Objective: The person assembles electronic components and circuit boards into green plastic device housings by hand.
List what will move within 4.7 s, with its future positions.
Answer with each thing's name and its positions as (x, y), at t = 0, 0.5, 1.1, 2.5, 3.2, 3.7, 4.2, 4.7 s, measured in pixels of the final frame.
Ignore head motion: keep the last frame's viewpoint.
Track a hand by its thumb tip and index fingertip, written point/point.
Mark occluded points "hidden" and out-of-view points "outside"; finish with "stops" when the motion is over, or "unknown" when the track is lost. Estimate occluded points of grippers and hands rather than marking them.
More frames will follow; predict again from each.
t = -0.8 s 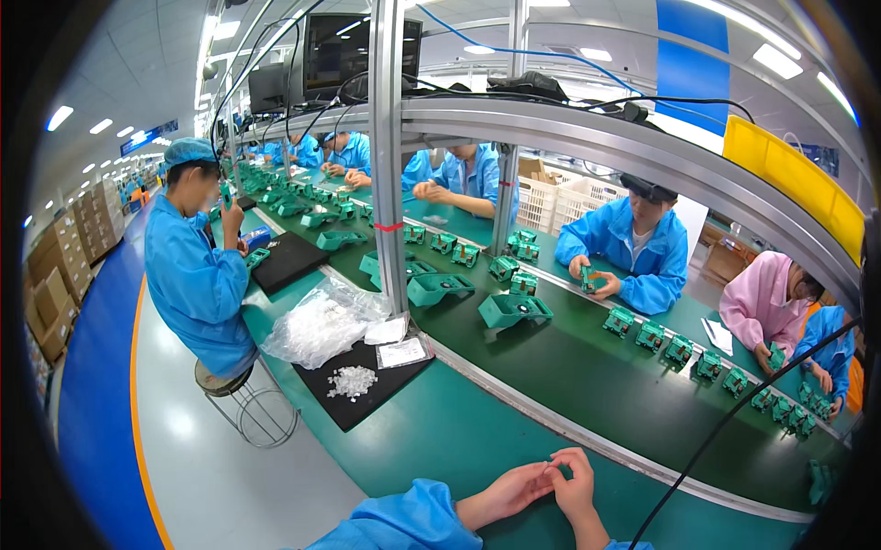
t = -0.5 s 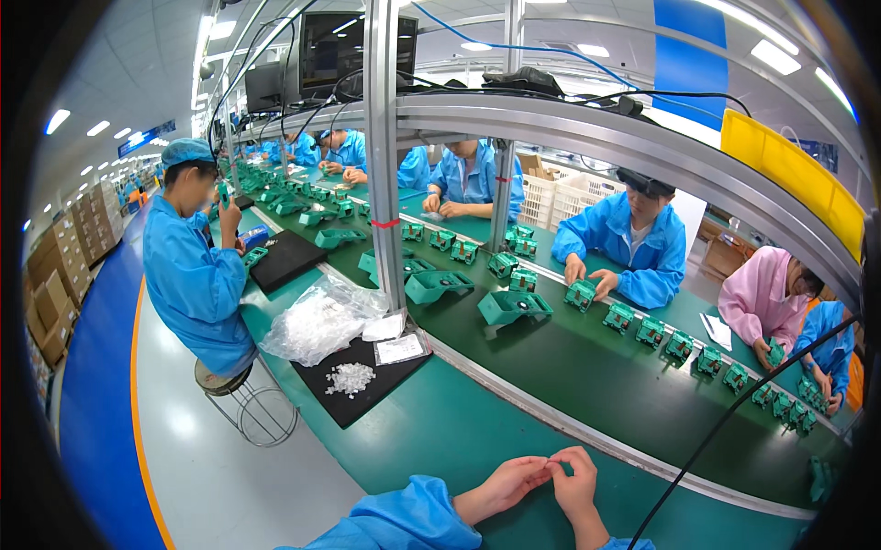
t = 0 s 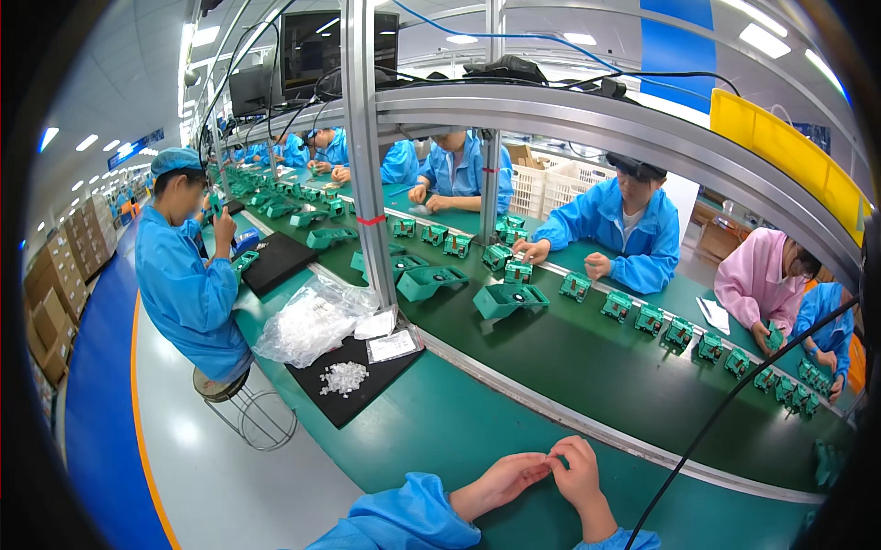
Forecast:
green plastic housing with black speaker: (509, 300) (517, 301) (547, 337) (540, 489) (537, 490) (559, 502) (750, 531) hidden
left hand: (539, 456)/(547, 458) (491, 300)/(491, 325) (511, 324)/(501, 338) (553, 455)/(535, 470) (552, 455)/(535, 469) (550, 445)/(543, 468) (532, 433)/(565, 442) (537, 436)/(569, 452)
right hand: (550, 461)/(557, 458) (552, 444)/(556, 447) (551, 445)/(555, 446) (574, 480)/(577, 483) (574, 476)/(575, 470) (630, 500)/(620, 494) outside/(752, 549) (568, 470)/(568, 460)

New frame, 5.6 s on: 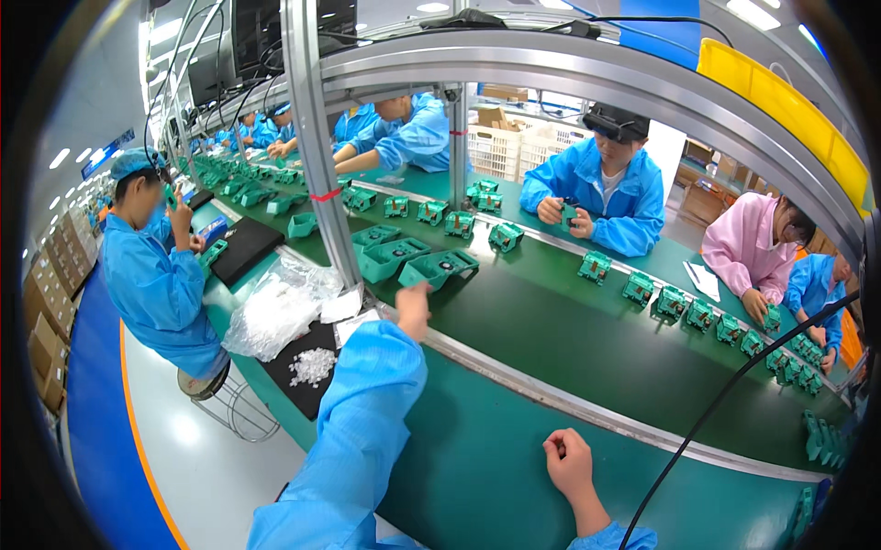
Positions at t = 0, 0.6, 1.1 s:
green plastic housing with black speaker: (438, 269) (542, 352) (564, 497)
left hand: (425, 284)/(426, 287) (492, 344)/(497, 341) (558, 465)/(570, 461)
right hand: (547, 444)/(552, 445) (516, 467)/(523, 466) (570, 484)/(572, 484)

